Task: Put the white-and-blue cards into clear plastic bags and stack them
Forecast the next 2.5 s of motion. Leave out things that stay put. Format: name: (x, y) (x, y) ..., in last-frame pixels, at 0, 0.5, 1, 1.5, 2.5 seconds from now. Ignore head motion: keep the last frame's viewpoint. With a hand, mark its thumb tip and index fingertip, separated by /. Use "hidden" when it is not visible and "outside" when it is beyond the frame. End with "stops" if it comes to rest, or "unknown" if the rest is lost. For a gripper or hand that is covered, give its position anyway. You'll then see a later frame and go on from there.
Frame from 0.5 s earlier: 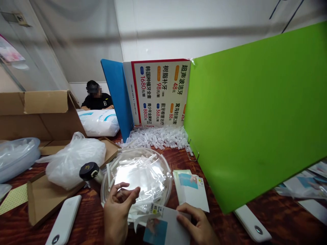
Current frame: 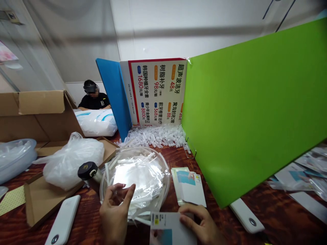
white-and-blue card: (173, 230) (163, 210) (160, 212) (173, 205) (161, 211)
clear plastic bag: (137, 201) (144, 206) (152, 200) (161, 188) (155, 214)
left hand: (134, 185)/(123, 186) (142, 189)/(135, 189) (150, 194)/(146, 197) (133, 193)/(138, 181) (141, 189)/(145, 187)
right hand: (178, 214)/(176, 213) (174, 197)/(171, 200) (169, 205)/(162, 194) (171, 204)/(164, 196) (174, 198)/(171, 198)

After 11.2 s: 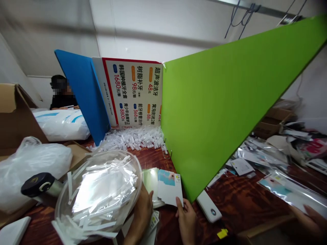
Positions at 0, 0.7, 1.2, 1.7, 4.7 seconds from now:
white-and-blue card: (170, 188) (175, 190) (174, 195) (173, 202) outside
clear plastic bag: (151, 185) (153, 183) (158, 184) (173, 205) outside
left hand: (150, 188)/(145, 177) (159, 185)/(161, 182) (156, 175)/(157, 177) (167, 194)/(168, 194) unknown
right hand: (177, 196)/(177, 202) (182, 199)/(183, 196) unknown

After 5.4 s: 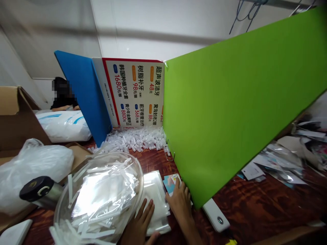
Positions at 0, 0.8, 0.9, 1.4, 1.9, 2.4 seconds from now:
white-and-blue card: (176, 189) (185, 204) (181, 203) (177, 206) outside outside
clear plastic bag: (155, 201) (154, 203) (154, 202) (152, 208) outside outside
left hand: (155, 229)/(156, 204) (146, 221)/(141, 211) (144, 220)/(141, 212) (135, 233)/(138, 226) outside outside
right hand: (170, 191)/(177, 179) (188, 206)/(193, 211) (186, 207)/(192, 210) (183, 212)/(191, 208) outside outside

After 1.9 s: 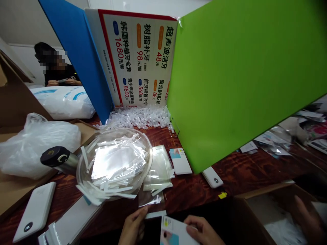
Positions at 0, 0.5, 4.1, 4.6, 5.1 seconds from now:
white-and-blue card: (179, 233) outside (63, 228) (78, 212) (78, 212)
clear plastic bag: (152, 203) (155, 222) (62, 228) (77, 214) (77, 214)
left hand: (148, 206)/(152, 208) (153, 230)/(154, 221) (79, 219)/(81, 200) unknown
right hand: (188, 225)/(186, 227) (181, 232)/(179, 233) (162, 187)/(159, 181) (188, 168)/(192, 175) (191, 172)/(192, 178)

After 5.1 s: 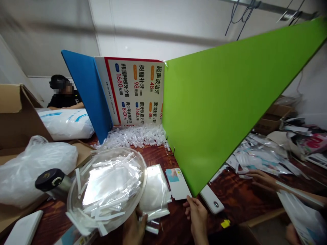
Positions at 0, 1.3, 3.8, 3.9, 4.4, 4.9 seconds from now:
white-and-blue card: (178, 184) (162, 243) outside stops
white-and-blue card: hidden (177, 187) (182, 196) (181, 197) (187, 221) outside
clear plastic bag: (154, 193) (144, 216) outside stops
clear plastic bag: hidden (156, 190) (156, 190) (154, 191) (152, 200) (154, 206)
left hand: (145, 213)/(142, 208) (147, 210)/(148, 215) unknown
right hand: (187, 194)/(189, 202) (183, 233)/(182, 231) (182, 191)/(188, 198) (184, 193)/(189, 200) (192, 212)/(189, 210) outside/(167, 242)

